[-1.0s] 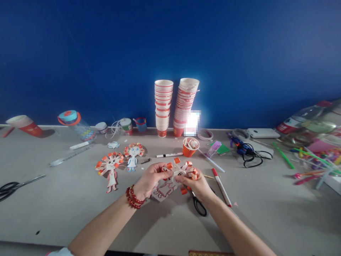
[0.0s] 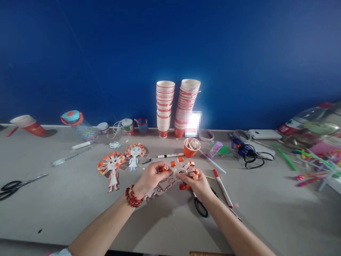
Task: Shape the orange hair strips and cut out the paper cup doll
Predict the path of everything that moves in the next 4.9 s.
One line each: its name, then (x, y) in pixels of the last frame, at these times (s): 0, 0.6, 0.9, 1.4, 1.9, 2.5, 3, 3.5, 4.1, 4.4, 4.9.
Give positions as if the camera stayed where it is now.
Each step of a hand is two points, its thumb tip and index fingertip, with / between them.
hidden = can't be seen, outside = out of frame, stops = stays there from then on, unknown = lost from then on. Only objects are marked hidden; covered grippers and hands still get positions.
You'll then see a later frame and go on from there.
left hand: (173, 171)/(172, 174) (174, 171)/(172, 174) (174, 172)/(175, 172) (174, 175)/(174, 171) (169, 165)/(167, 161) (171, 168)/(167, 169) (171, 168)/(168, 170) (175, 173)/(173, 174) (175, 173)/(172, 173) (174, 173)/(172, 173) (176, 176)/(173, 173)
right hand: (178, 175)/(178, 175) (178, 174)/(183, 176) (179, 177)/(182, 176) (178, 177)/(180, 176) (186, 166)/(184, 160) (181, 169)/(180, 166) (182, 168)/(181, 167) (182, 167)/(183, 170) unknown

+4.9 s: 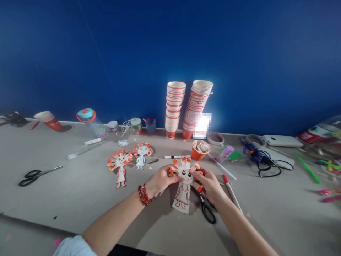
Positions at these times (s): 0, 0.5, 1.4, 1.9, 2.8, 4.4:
large paper cup doll with orange hair: (185, 183) (183, 176) stops
left hand: (184, 178)/(180, 174) (179, 169)/(176, 169) stops

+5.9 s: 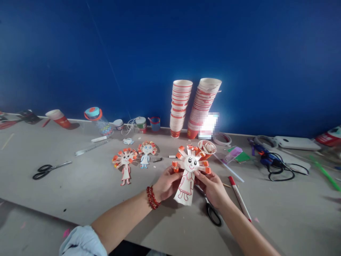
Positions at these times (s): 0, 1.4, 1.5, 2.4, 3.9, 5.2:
large paper cup doll with orange hair: (189, 173) (189, 172) (188, 173) (187, 173) (187, 179) (190, 180)
left hand: (185, 173)/(186, 168) (182, 172)/(183, 165) (184, 172)/(184, 168) (184, 171)/(182, 173) (183, 168)/(181, 168) (175, 163)/(179, 162)

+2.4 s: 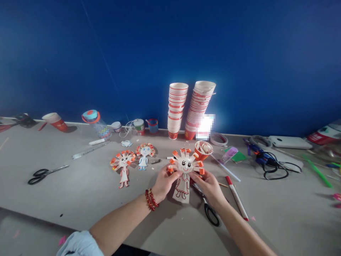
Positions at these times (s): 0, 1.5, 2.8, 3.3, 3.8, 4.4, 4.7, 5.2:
large paper cup doll with orange hair: (185, 174) (185, 180) (187, 181) (184, 181) (185, 178) (185, 178) (184, 179) (185, 183)
left hand: (182, 171)/(180, 174) (180, 169)/(179, 169) (173, 164)/(176, 163) (171, 164)/(177, 165) (175, 164)/(177, 162) (180, 168)/(178, 172) (180, 169)/(178, 171) (182, 170)/(182, 170)

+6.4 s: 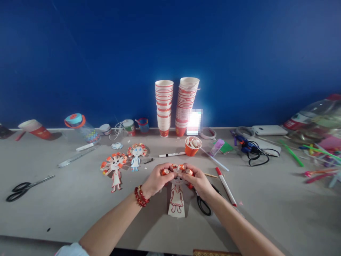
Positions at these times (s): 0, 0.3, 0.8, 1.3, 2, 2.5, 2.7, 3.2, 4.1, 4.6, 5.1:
large paper cup doll with orange hair: (177, 186) (177, 186) (178, 186) (178, 184) (179, 181) (176, 173) stops
left hand: (178, 174)/(177, 174) (177, 173)/(177, 173) (176, 171)/(174, 174) (175, 169)/(173, 170) (173, 168)/(171, 166) (168, 163)/(167, 165) (174, 169)/(173, 165) (174, 170)/(173, 167) (175, 169)/(175, 164) (173, 169)/(171, 163) (174, 169)/(174, 166)
right hand: (180, 173)/(182, 173) (180, 173)/(182, 172) (181, 172)/(184, 172) (183, 170)/(185, 172) (184, 167)/(185, 169) (181, 172)/(178, 168) stops

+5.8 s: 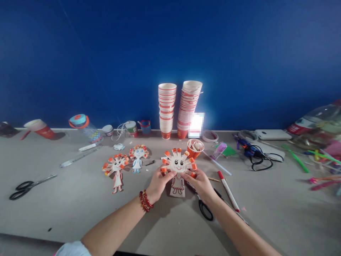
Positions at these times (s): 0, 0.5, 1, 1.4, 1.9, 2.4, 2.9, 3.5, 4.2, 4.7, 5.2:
left hand: (176, 172)/(175, 169) (176, 172)/(175, 167) (175, 173)/(175, 170) (175, 172)/(177, 168) (173, 171)/(172, 164) (166, 163)/(171, 162) (171, 166)/(171, 166) (171, 165)/(170, 165) (173, 167)/(171, 167) (174, 169)/(173, 167) (173, 168)/(174, 163)
right hand: (183, 173)/(179, 171) (183, 172)/(182, 173) (185, 171)/(184, 170) (186, 171)/(185, 170) (182, 175)/(180, 169) (184, 171)/(183, 165) (184, 171)/(183, 165) (184, 170)/(183, 166) (182, 174)/(180, 168) (186, 170)/(184, 169) (188, 167)/(187, 167)

